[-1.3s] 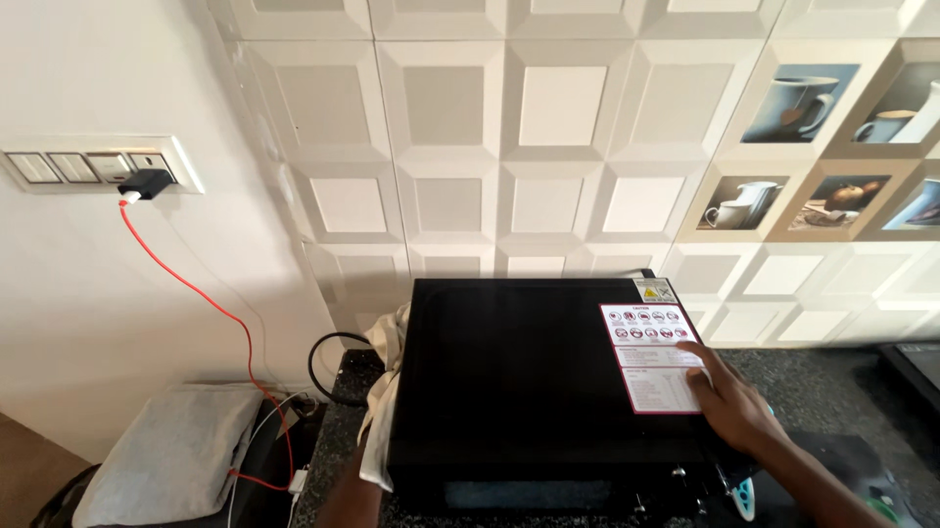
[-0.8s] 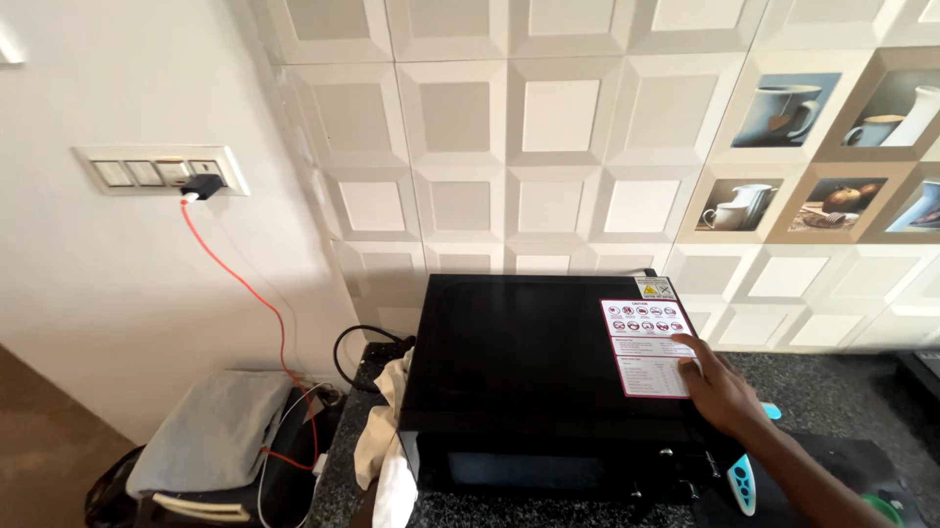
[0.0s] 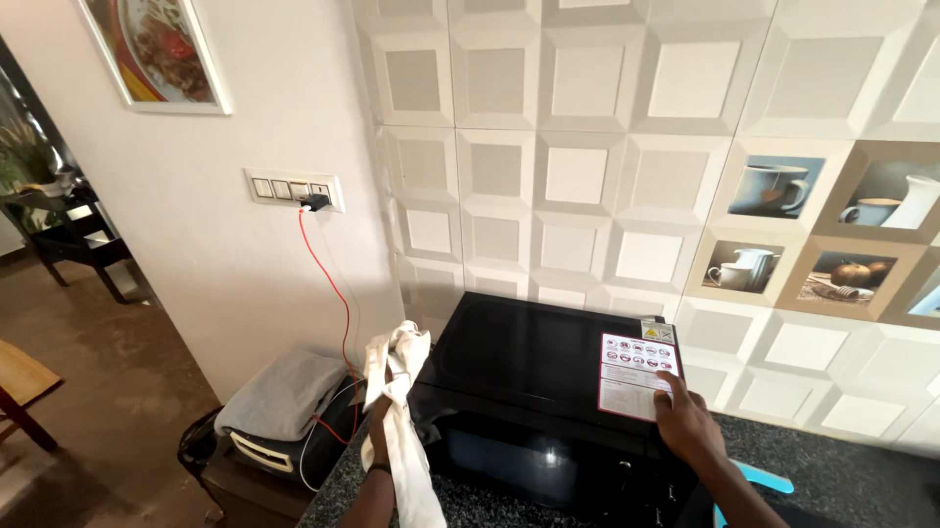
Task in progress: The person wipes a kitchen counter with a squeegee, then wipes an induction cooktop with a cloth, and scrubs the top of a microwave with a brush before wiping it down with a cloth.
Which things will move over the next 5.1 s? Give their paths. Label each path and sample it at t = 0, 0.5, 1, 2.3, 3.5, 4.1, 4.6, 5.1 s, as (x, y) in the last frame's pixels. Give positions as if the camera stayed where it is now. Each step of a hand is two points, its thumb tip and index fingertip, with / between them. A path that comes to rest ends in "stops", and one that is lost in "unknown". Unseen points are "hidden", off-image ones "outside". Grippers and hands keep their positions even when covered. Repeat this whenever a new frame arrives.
white cloth: (399, 389) (422, 384) (484, 404) (532, 453) (462, 435) (446, 450) (499, 483) (541, 503)
left hand: (407, 390)/(408, 393) (411, 391)/(417, 397) (500, 409)/(505, 421) (616, 472)/(600, 435) (503, 416)/(475, 388) (451, 404)/(423, 394) (513, 439)/(523, 450) (598, 474)/(551, 443)

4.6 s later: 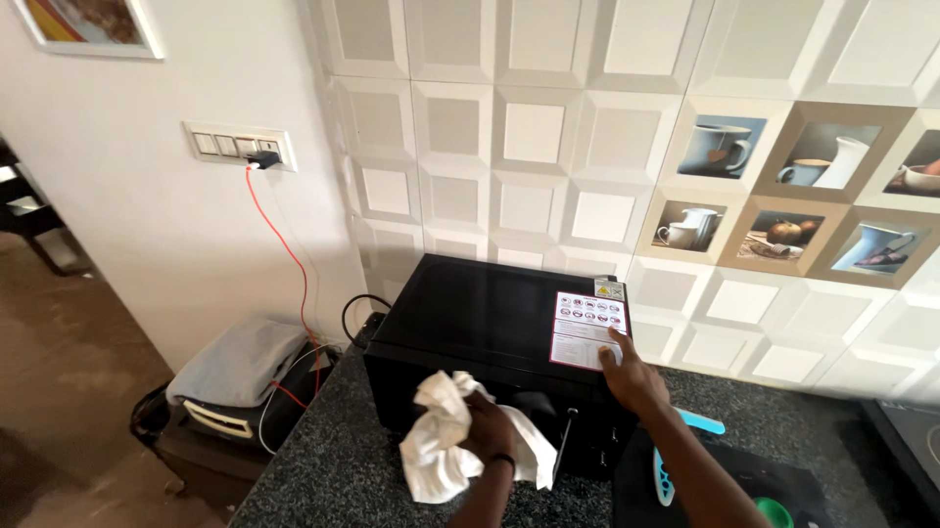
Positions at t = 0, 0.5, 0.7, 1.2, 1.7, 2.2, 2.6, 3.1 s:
white cloth: (458, 436) (497, 450) (491, 446) (422, 422) (426, 456) (486, 466) (492, 475) (449, 474)
left hand: (472, 394)/(482, 404) (550, 421)/(507, 395) (538, 409)/(506, 392) (438, 389)/(393, 377) (408, 409)/(404, 409) (516, 435)/(511, 438) (529, 443)/(516, 424) (428, 433)/(415, 416)

